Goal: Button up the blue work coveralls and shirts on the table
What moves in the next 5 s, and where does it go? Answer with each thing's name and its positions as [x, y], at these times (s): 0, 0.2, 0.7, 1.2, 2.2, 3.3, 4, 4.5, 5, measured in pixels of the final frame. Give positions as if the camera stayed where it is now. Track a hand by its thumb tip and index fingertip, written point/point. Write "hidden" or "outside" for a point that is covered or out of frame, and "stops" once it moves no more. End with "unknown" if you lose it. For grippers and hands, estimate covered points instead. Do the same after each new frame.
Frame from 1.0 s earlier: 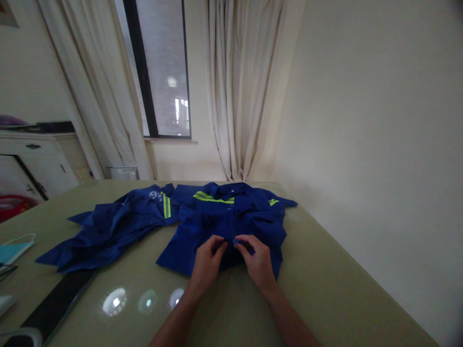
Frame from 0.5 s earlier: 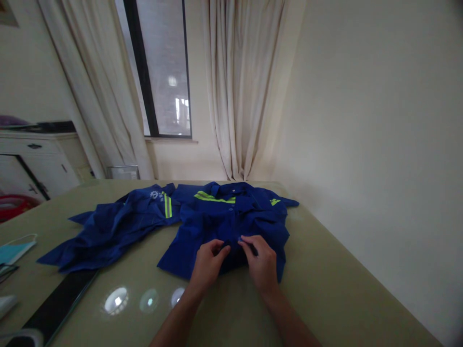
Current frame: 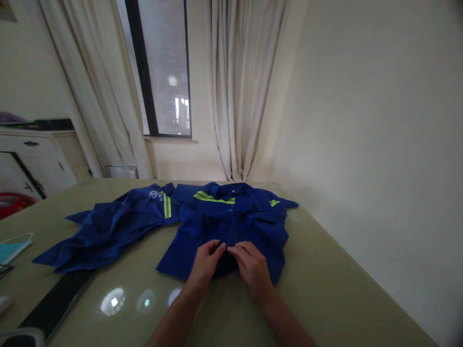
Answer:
left hand: [229, 244]/[227, 248] [230, 244]/[231, 248] [231, 248]/[232, 250] [230, 247]/[230, 247] [231, 247]/[232, 249] [235, 251]/[237, 255] [232, 251]/[236, 248] [239, 258]/[235, 254] [236, 267]/[241, 258]
right hand: [233, 251]/[224, 250] [235, 249]/[230, 243] [235, 249]/[230, 248] [234, 249]/[231, 252] [233, 248]/[233, 251] [239, 253]/[234, 244] [236, 248]/[233, 239] [246, 241]/[240, 235] [247, 237]/[247, 240]

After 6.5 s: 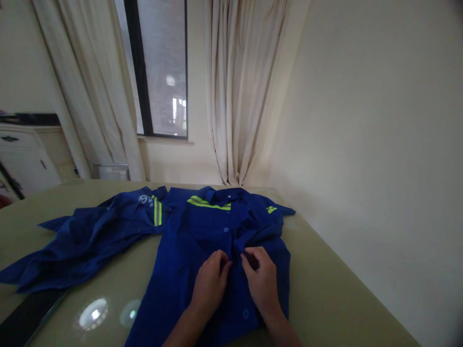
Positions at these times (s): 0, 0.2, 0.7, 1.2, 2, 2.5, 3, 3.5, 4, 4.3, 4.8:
left hand: [228, 262]/[229, 266] [229, 260]/[233, 256] [233, 260]/[237, 263] [233, 257]/[236, 257] [231, 255]/[235, 255] [229, 262]/[237, 255] [223, 252]/[229, 249] [222, 248]/[228, 247] stops
right hand: [243, 254]/[242, 253] [241, 252]/[241, 249] [240, 250]/[238, 252] [236, 255]/[239, 251] [238, 253]/[230, 246] [237, 254]/[230, 250] [235, 249]/[227, 246] [231, 245]/[226, 246] [231, 251]/[226, 250] [234, 249]/[226, 251] [230, 249]/[227, 249]

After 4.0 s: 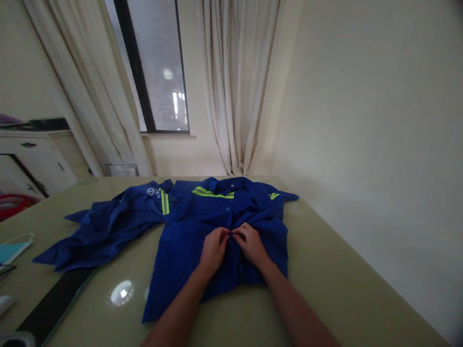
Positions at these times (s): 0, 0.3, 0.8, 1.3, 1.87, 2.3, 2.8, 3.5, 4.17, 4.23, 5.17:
blue work shirt with neon stripes: [227, 231] [228, 232] [227, 232] [227, 230] [227, 230] [227, 231] [227, 231] [227, 232] [227, 236] [228, 235] [233, 245]
left hand: [226, 237]/[230, 234] [225, 235]/[230, 234] [226, 234]/[230, 232] [225, 234]/[230, 233] [226, 234]/[229, 232] [229, 231]/[229, 233] [228, 232]/[229, 235] [229, 239]/[234, 236] [163, 310]/[166, 278] [162, 306]/[167, 285] [143, 317]/[167, 309]
right hand: [234, 235]/[230, 234] [237, 233]/[230, 235] [233, 233]/[231, 234] [234, 233]/[230, 233] [234, 235]/[231, 235] [233, 235]/[230, 235] [232, 235]/[231, 235] [233, 232]/[234, 236] [283, 285]/[279, 260] [285, 278]/[278, 263] [339, 295]/[323, 287]

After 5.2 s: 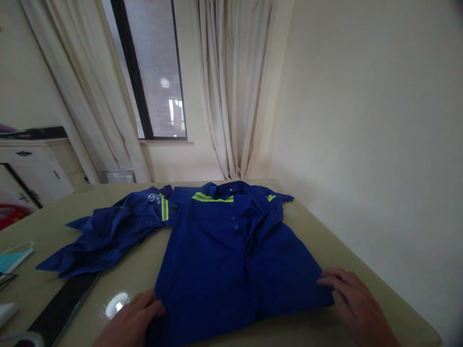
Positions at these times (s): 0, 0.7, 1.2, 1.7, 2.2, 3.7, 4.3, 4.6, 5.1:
blue work shirt with neon stripes: [233, 246] [226, 229] [227, 233] [229, 240] stops
left hand: [147, 319]/[170, 311] [218, 228]/[213, 215] [222, 239]/[225, 225] [227, 231]/[226, 227] [227, 234]/[229, 231] [229, 229]/[231, 227] stops
right hand: [332, 287]/[318, 281] [231, 223]/[239, 212] [237, 225]/[233, 221] [240, 227]/[237, 227] [242, 237]/[239, 234] [238, 229]/[230, 224] [237, 226]/[233, 223] [237, 226]/[233, 223] [242, 226]/[232, 223]

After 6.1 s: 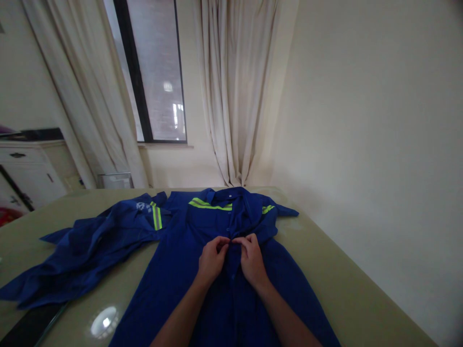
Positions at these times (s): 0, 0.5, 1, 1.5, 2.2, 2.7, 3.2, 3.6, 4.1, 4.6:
right hand: [242, 243]/[232, 240] [241, 245]/[230, 241] [242, 247]/[229, 242] [241, 248]/[229, 241] [245, 243]/[236, 239] [240, 244]/[232, 239] [241, 248]/[231, 243] stops

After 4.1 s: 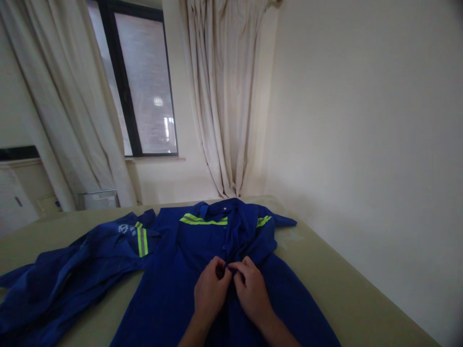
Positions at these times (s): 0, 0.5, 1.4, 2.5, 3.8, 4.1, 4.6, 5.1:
left hand: [226, 269]/[226, 271] [225, 271]/[227, 264] [222, 268]/[227, 267] [223, 267]/[225, 265] [230, 265]/[229, 265] [228, 265]/[228, 267] [228, 267]/[227, 267] [226, 268]/[232, 261]
right hand: [239, 274]/[226, 266] [238, 271]/[226, 265] [238, 269]/[227, 266] [237, 268]/[225, 263] [233, 268]/[231, 271] [233, 268]/[232, 270] [232, 264]/[231, 267] [232, 261]/[231, 267]

